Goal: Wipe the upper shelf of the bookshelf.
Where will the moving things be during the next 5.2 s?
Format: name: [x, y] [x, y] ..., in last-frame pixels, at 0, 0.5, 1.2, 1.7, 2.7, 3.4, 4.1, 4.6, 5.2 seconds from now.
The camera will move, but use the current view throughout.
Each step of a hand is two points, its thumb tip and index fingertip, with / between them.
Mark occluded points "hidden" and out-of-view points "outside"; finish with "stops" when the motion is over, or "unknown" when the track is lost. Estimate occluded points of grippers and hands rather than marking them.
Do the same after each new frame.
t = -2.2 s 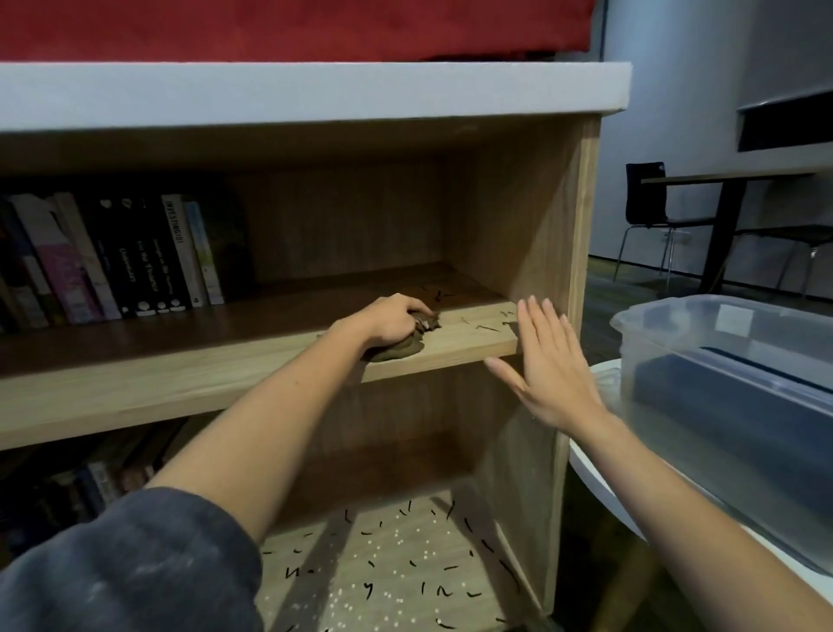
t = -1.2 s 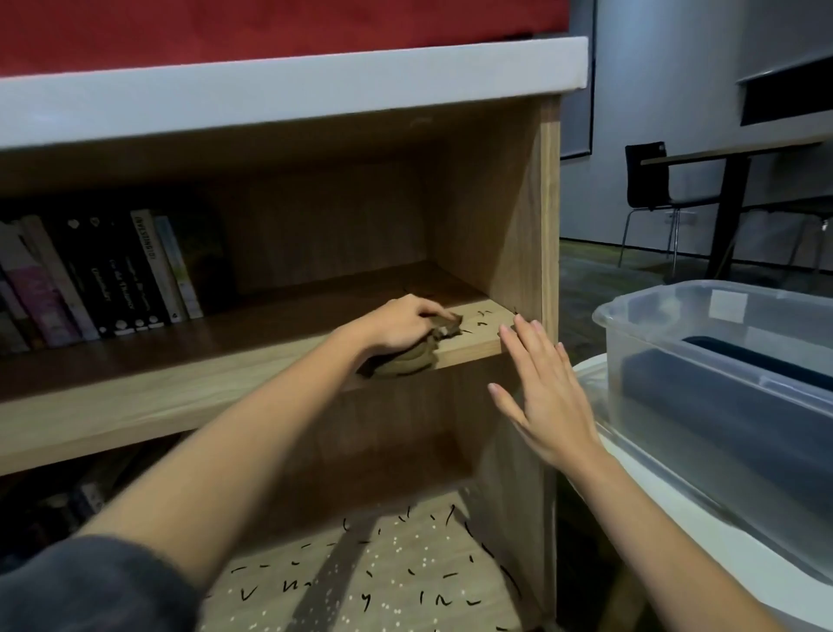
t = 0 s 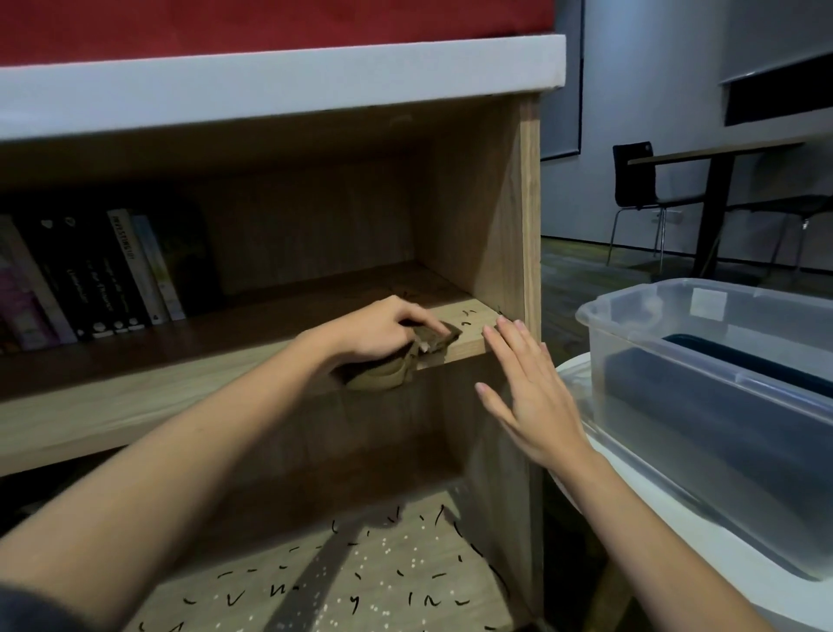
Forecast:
olive-brown cloth: [393, 362] [407, 351] [439, 328] [403, 332] [424, 342] [411, 296] [434, 307] [409, 309] [437, 305]
left hand: [413, 332]/[448, 334] [433, 321]/[463, 320] [452, 306]/[477, 307] [352, 332]/[364, 325] [356, 334]/[360, 336] [356, 311]/[327, 312] [355, 313]/[333, 322] [347, 313]/[328, 316] [342, 294]/[332, 298]
right hand: [476, 379]/[485, 324] [482, 379]/[489, 322] [484, 380]/[488, 323] [436, 300]/[445, 278] [401, 320]/[400, 317] [406, 288]/[406, 293] [420, 296]/[404, 298] [393, 297]/[391, 301] [424, 295]/[414, 295]

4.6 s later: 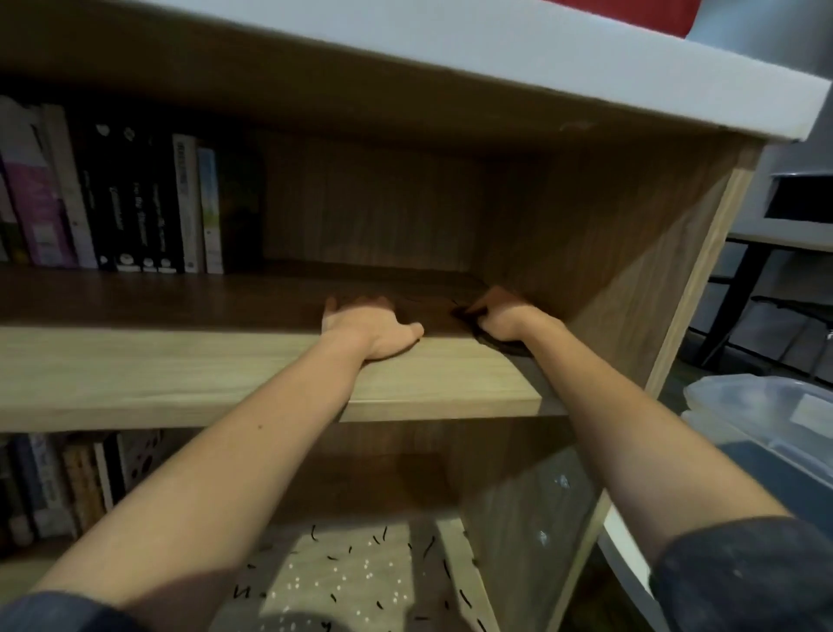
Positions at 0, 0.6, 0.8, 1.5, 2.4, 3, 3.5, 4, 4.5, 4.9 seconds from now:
olive-brown cloth: [492, 335] [522, 338] [487, 316] [482, 317] [429, 341] [431, 452] [443, 444] [506, 430] [516, 403] [499, 358]
left hand: [422, 321]/[392, 316] [417, 297]/[398, 297] [422, 312]/[399, 303] [422, 315]/[396, 306] [363, 292]/[353, 292] [340, 355]/[343, 346] [352, 354]/[347, 347] [416, 341]/[408, 333] [412, 335]/[406, 339] [380, 314]/[348, 303]
right hand: [469, 314]/[461, 317] [500, 320]/[486, 317] [476, 302]/[478, 305] [465, 306]/[442, 303] [420, 325]/[393, 322] [426, 394]/[390, 388] [434, 369]/[403, 368] [483, 377]/[467, 363] [487, 363]/[472, 345] [475, 328]/[474, 326]

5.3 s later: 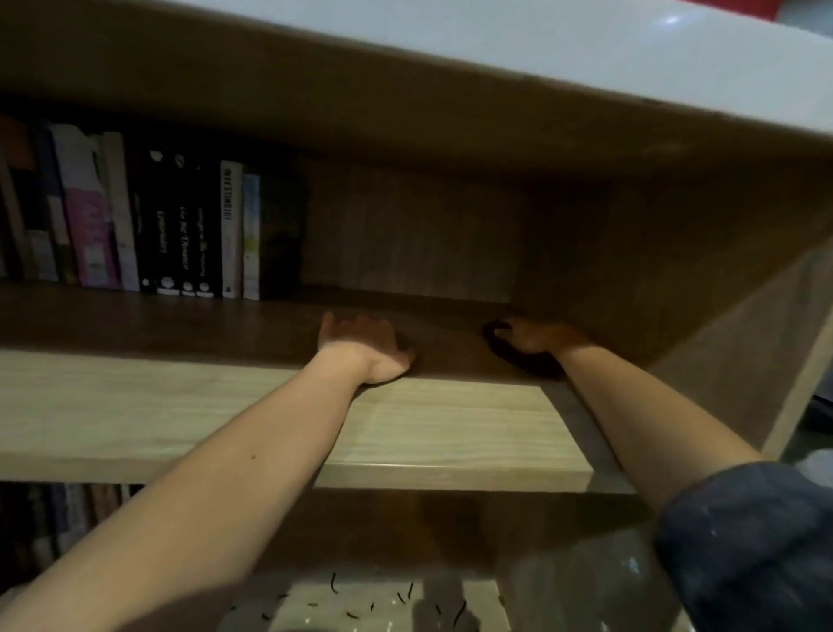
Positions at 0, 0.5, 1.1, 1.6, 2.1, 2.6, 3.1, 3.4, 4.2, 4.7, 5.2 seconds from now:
olive-brown cloth: [515, 352] [462, 353] [461, 465] [499, 471] [512, 525] [612, 448] [531, 362] [491, 335] [426, 412] [477, 445] [506, 474]
left hand: [413, 344]/[380, 333] [399, 327]/[379, 331] [364, 382]/[371, 373] [346, 402]/[358, 386] [366, 403]/[370, 385] [478, 370]/[456, 355] [433, 346]/[398, 334] [408, 333]/[393, 326] [326, 368]/[340, 361] [320, 386]/[331, 380] [322, 388]/[331, 383]
right hand: [493, 327]/[496, 329] [433, 334]/[422, 334] [411, 420]/[402, 408] [456, 411]/[456, 400] [471, 440]/[455, 422] [590, 401]/[580, 397] [514, 334]/[519, 351] [469, 316]/[472, 321] [416, 402]/[396, 386] [458, 412]/[433, 389] [490, 421]/[470, 414]

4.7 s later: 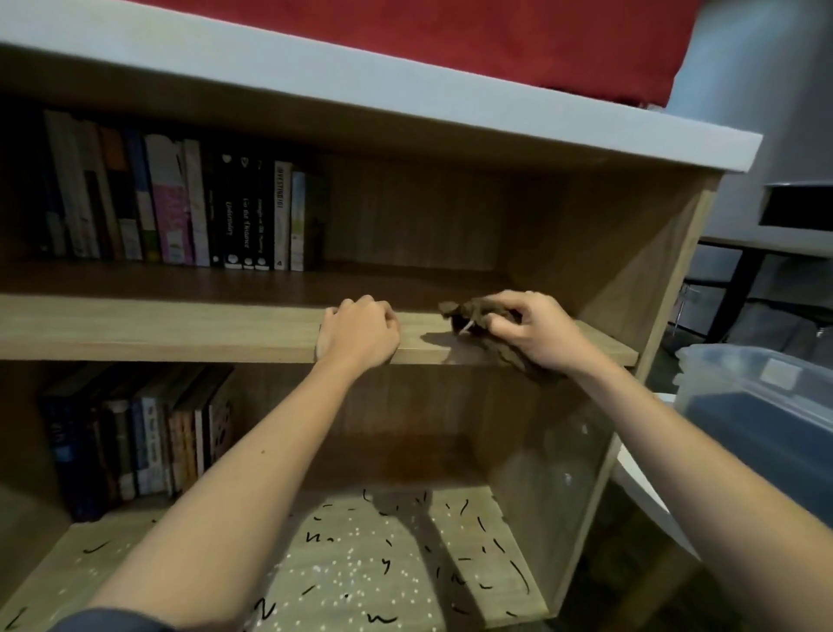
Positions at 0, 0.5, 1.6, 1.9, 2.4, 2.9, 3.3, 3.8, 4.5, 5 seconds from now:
olive-brown cloth: [495, 334] [511, 348] [528, 325] [482, 338] [370, 364] [341, 355] [333, 354] [334, 358] [362, 311] [280, 343]
left hand: [390, 313]/[391, 313] [393, 313]/[392, 314] [453, 302]/[446, 290] [434, 290]/[442, 284] [263, 305]/[271, 303] [265, 308]/[275, 309] [268, 307]/[274, 309] [267, 305]/[272, 312] [179, 273]/[186, 270] [164, 269]/[175, 256]
right hand: [484, 315]/[467, 306] [502, 319]/[489, 319] [511, 305]/[516, 314] [461, 312]/[456, 309] [343, 329]/[349, 351] [313, 329]/[313, 324] [305, 320]/[309, 314] [309, 325]/[307, 329] [342, 289]/[357, 305] [250, 324]/[239, 318]

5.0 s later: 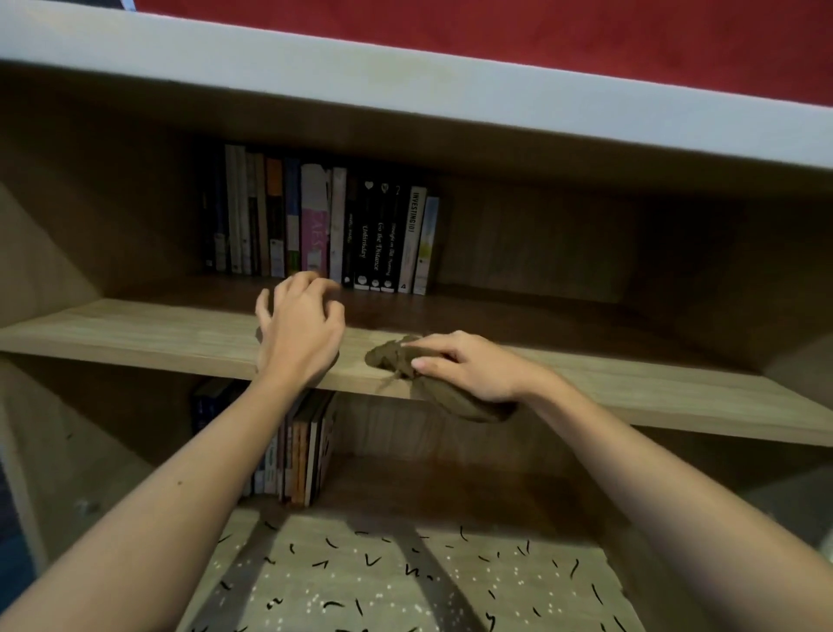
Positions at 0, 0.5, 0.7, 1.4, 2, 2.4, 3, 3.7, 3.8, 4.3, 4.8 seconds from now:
olive-brown cloth: [437, 381] [431, 364] [432, 364] [404, 356] [403, 378] [307, 322] [363, 323] [237, 343] [269, 350] [264, 327] [281, 339]
left hand: [330, 295]/[337, 282] [330, 316]/[347, 313] [370, 303]/[368, 301] [415, 337]/[433, 334] [401, 356]/[432, 368] [322, 304]/[309, 316] [372, 312]/[395, 311] [248, 323]/[258, 313] [282, 330]/[295, 322] [262, 315]/[269, 308] [151, 317]/[172, 300]
right hand: [410, 358]/[394, 348] [414, 301]/[404, 324] [495, 301]/[481, 298] [505, 341]/[494, 348] [498, 341]/[492, 352] [408, 325]/[419, 323] [412, 323]/[421, 324] [354, 337]/[339, 337] [356, 335]/[341, 337] [357, 345]/[341, 334] [328, 286]/[342, 295]

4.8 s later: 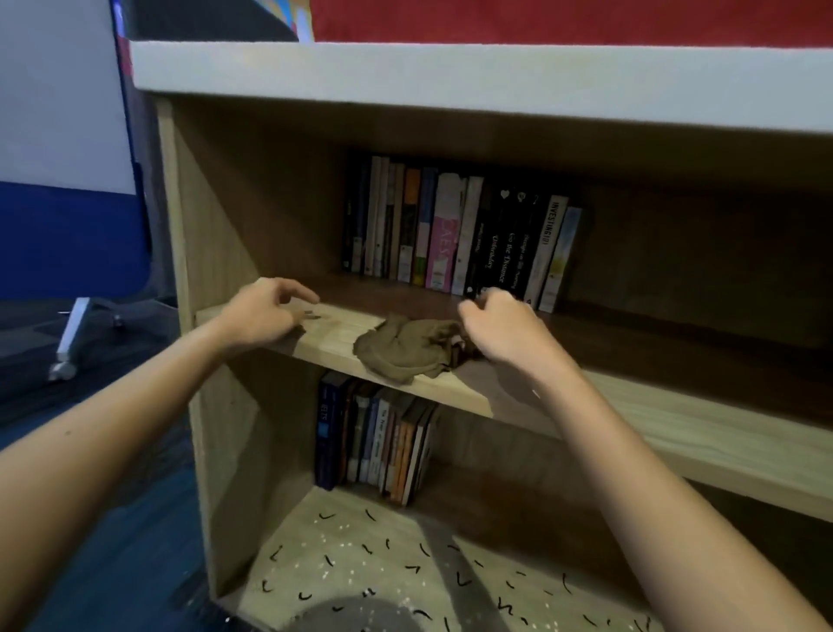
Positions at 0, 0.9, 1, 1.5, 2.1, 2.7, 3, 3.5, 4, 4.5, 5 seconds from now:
olive-brown cloth: [410, 347] [342, 314] [312, 323] [326, 333] [374, 293] [281, 316] [292, 311] [296, 313] [323, 325] [375, 350] [397, 305]
left hand: [304, 313]/[321, 299] [282, 288]/[296, 273] [282, 287]/[296, 272] [277, 284]/[294, 272] [253, 284]/[272, 272] [203, 263]/[214, 208] [193, 270]/[171, 218] [193, 274]/[171, 221] [189, 299]/[172, 235] [305, 292]/[317, 266] [322, 292]/[322, 265]
right hand: [461, 299]/[472, 309] [331, 306]/[337, 303] [310, 323]/[294, 312] [330, 327]/[311, 319] [358, 283]/[370, 283] [270, 308]/[257, 300] [290, 289]/[268, 286] [285, 285]/[268, 286] [326, 313]/[316, 309] [366, 321]/[346, 319] [397, 301]/[383, 300]

